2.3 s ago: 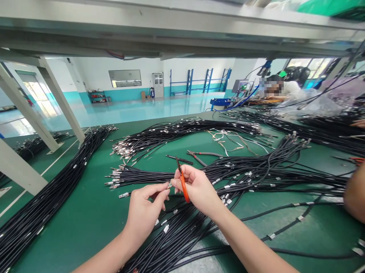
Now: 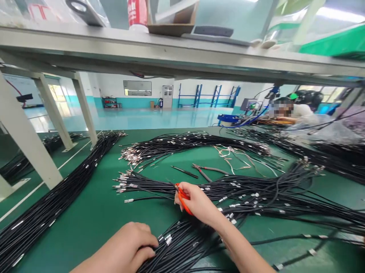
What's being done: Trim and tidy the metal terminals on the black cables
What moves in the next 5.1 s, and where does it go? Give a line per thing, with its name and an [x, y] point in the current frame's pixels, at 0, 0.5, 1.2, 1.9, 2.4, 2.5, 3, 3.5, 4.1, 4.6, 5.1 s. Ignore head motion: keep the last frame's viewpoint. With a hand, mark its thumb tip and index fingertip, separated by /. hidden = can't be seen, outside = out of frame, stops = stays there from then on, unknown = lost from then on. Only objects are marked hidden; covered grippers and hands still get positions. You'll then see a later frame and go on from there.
orange-handled scissors: [182, 197] [184, 196] [191, 190] [188, 192] stops
black cable with metal terminal: [161, 237] [153, 180] [178, 198] [173, 197] stops
left hand: [157, 247]/[165, 256] [154, 174]/[158, 178] [177, 203]/[181, 210] [175, 204]/[177, 202] [172, 197]/[174, 206] [172, 197]/[174, 206] [174, 203]/[175, 202] [174, 204]/[175, 201] [174, 205]/[175, 203] [172, 203]/[173, 202] [170, 202]/[172, 198]
right hand: [181, 198]/[180, 198] [175, 194]/[179, 194] [177, 187]/[184, 186] [177, 193]/[182, 190] [175, 194]/[181, 192] [174, 192]/[181, 192] [175, 191]/[183, 190] [175, 192]/[181, 193] [175, 195]/[181, 193] stops

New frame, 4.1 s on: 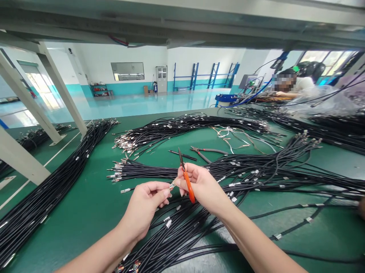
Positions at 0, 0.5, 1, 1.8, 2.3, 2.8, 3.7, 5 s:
orange-handled scissors: [187, 178] [187, 177] [186, 177] [186, 178] [185, 178] [180, 159] [158, 158] [158, 158]
black tweezers: [202, 155] [202, 155] [202, 155] [202, 155] [202, 155] [192, 152] [182, 148] hidden
black cable with metal terminal: [172, 187] [171, 185] [171, 185] [171, 185] [171, 185] [183, 209] [180, 209] [170, 192]
left hand: [173, 191]/[174, 188] [171, 189]/[172, 187] [169, 188]/[171, 183] [168, 188]/[171, 187] [170, 189]/[171, 187] [177, 204]/[186, 214] [174, 204]/[180, 213] [166, 189]/[169, 193]
right hand: [173, 181]/[180, 179] [173, 182]/[180, 179] [173, 181]/[179, 178] [173, 182]/[179, 179] [172, 181]/[179, 178] [186, 161]/[181, 161] [183, 147]/[184, 146] [196, 197]/[179, 188]

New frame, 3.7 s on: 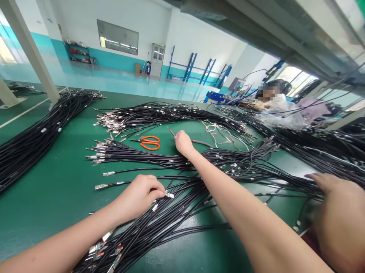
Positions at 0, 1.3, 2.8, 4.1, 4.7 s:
black tweezers: [173, 135] hidden [164, 179] [189, 159] [187, 177]
black cable with metal terminal: [168, 195] [158, 177] stops
left hand: [163, 190]/[168, 199] [154, 175]/[157, 178] [152, 175]/[156, 178] [156, 177]/[157, 180] [156, 178]/[157, 181]
right hand: [175, 134]/[176, 133] [183, 183]/[167, 174] [186, 184]/[167, 176] [182, 162]/[177, 153] [167, 175]/[169, 181]

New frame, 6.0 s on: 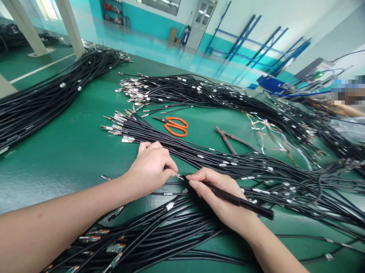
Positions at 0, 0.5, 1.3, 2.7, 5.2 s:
black tweezers: [230, 198] [243, 189] [254, 207] [205, 229] [281, 211]
black cable with metal terminal: [179, 176] [180, 175] [200, 175] [129, 207] hidden
left hand: [174, 169]/[176, 176] [177, 170]/[178, 173] [195, 172]/[196, 176] [121, 193]/[117, 198] unknown
right hand: [191, 181]/[188, 184] [206, 167]/[200, 166] [208, 174]/[207, 185] [181, 208]/[177, 212] [244, 165]/[245, 164]

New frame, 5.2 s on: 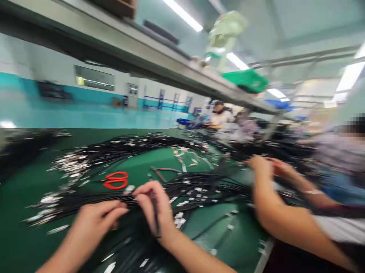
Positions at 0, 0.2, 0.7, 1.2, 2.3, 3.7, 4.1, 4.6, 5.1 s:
black tweezers: [156, 214] [146, 212] [155, 210] [155, 214] [155, 214] [154, 214] [149, 233] [118, 267] [117, 265]
black cable with metal terminal: [129, 193] [129, 201] [130, 203] [130, 208] [129, 208] [127, 213] [121, 228] outside outside
black cable with metal terminal: [60, 229] [60, 229] [60, 229] [60, 229] [60, 229] [60, 229] [60, 229] [60, 229] [52, 237]
right hand: [133, 197]/[136, 196] [130, 200]/[136, 197] [136, 197]/[141, 197] [135, 204]/[140, 204] [134, 205]/[140, 206] [133, 206]/[140, 206] [124, 222]/[132, 221] [108, 263]/[105, 269] [110, 260]/[106, 269]

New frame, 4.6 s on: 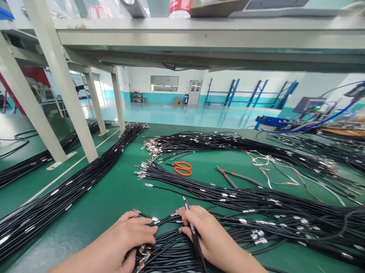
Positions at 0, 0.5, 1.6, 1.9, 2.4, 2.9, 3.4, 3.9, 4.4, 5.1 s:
black tweezers: [194, 235] [192, 233] [239, 220] [240, 222] [232, 220] [238, 216] [237, 213] [236, 213] [234, 214] [233, 217]
black cable with metal terminal: [157, 223] [147, 217] hidden hidden hidden hidden hidden hidden hidden hidden
black cable with metal terminal: [150, 185] [149, 189] [206, 201] [205, 203] [204, 204] [204, 203] [204, 201] [200, 201] stops
left hand: [137, 245]/[161, 245] [152, 185]/[150, 187] [203, 205]/[206, 205] [205, 204]/[207, 208] [206, 203]/[202, 217] [208, 206]/[206, 214] [204, 204]/[206, 201] [200, 198]/[201, 201] [199, 199]/[201, 203] [200, 199]/[201, 205]
right hand: [185, 227]/[184, 229] [186, 226]/[184, 230] [218, 196]/[224, 200] [216, 195]/[221, 199] [214, 198]/[220, 200] [214, 197]/[223, 199] [213, 195]/[222, 197] [212, 197]/[219, 197] stops

